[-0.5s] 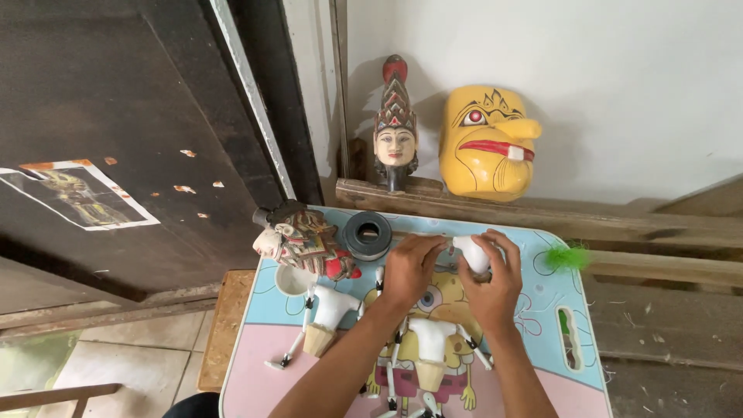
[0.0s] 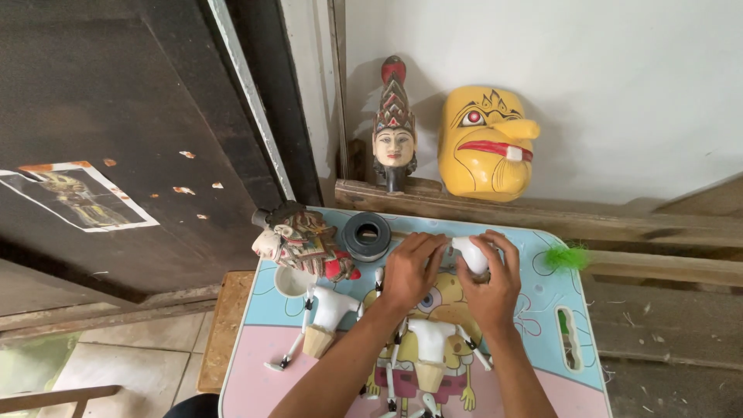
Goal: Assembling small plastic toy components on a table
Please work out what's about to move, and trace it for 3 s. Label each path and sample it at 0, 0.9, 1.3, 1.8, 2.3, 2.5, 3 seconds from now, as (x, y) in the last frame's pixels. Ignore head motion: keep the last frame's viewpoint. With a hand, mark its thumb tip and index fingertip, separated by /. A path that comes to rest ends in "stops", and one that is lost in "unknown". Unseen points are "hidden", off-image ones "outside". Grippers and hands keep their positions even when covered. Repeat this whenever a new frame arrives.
right hand: (463, 256)/(473, 238) (462, 255)/(480, 236) (458, 256)/(484, 232) (459, 256)/(481, 245) stops

